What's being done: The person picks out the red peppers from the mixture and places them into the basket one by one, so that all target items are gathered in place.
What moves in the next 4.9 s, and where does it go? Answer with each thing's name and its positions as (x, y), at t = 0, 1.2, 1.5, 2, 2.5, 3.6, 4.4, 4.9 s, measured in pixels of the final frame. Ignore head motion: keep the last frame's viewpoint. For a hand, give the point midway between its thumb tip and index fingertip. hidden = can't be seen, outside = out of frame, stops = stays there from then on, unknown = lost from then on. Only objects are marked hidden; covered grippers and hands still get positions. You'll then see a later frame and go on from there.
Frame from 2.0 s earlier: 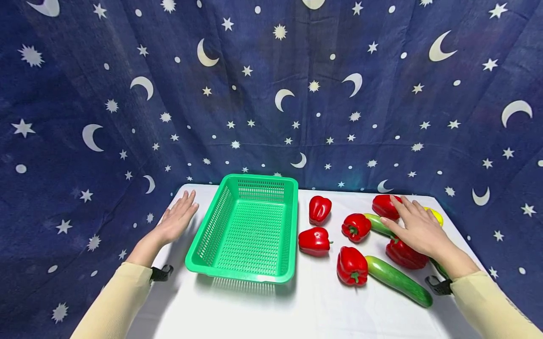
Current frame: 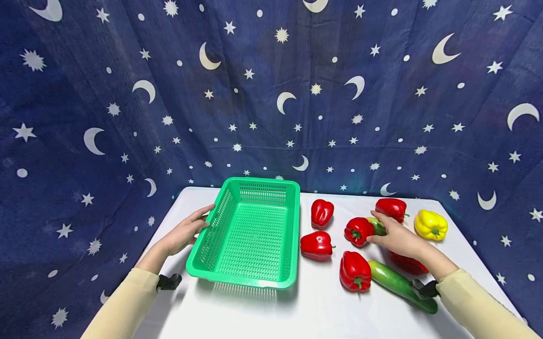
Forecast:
left hand: (211, 215) (213, 220) (209, 225) (208, 231) stops
right hand: (372, 228) (370, 233) (368, 233) (364, 230) (358, 231) (358, 232) (357, 231) (357, 223)

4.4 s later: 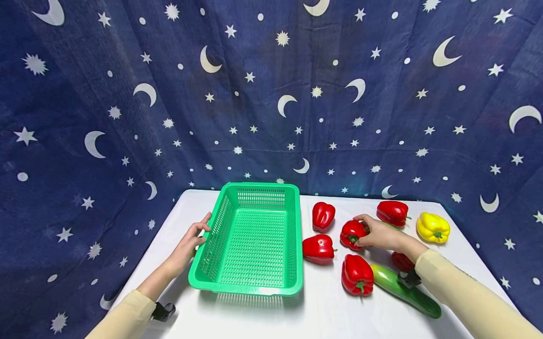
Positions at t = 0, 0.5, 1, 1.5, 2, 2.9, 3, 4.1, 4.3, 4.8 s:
red bell pepper: (355, 234) (356, 228) (344, 194) (303, 182) (259, 186) (241, 205) (241, 207) (240, 212) stops
right hand: (358, 234) (359, 226) (349, 191) (307, 179) (262, 182) (242, 204) (243, 206) stops

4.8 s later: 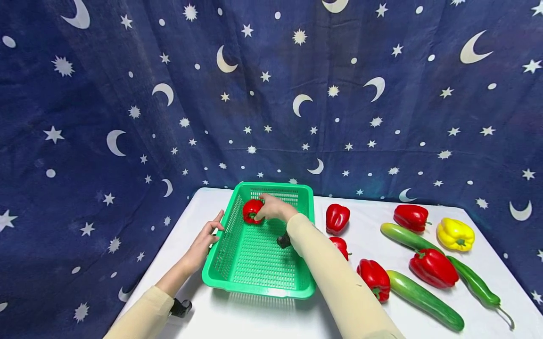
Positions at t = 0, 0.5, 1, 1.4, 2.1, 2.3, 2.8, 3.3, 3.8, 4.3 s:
right hand: (257, 208) (263, 201) (287, 194) (312, 196) (346, 207) (349, 209) (348, 215) (342, 215) (343, 219) (346, 218)

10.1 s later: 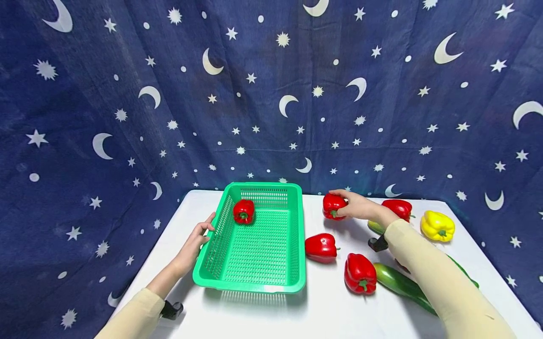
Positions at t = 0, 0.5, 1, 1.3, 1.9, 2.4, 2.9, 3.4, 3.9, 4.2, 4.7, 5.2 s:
red bell pepper: (335, 206) (319, 189) (288, 188) (273, 189) (261, 196) (263, 205) (265, 211) stops
right hand: (335, 205) (320, 187) (288, 186) (272, 187) (260, 194) (262, 203) (264, 209) (264, 210) (264, 210) (264, 211) (268, 206) (269, 194)

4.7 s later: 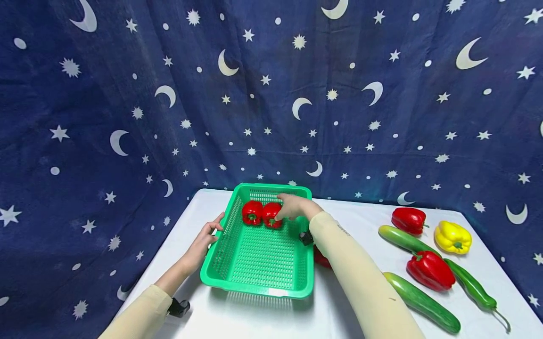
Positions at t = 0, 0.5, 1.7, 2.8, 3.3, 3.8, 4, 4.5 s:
red bell pepper: (370, 282) (370, 282) (370, 282) (370, 282) (370, 282) (370, 282) (369, 278) (369, 258)
right hand: (277, 208) (278, 197) (338, 213) (373, 268) (373, 278) (372, 279) (371, 275) (372, 257)

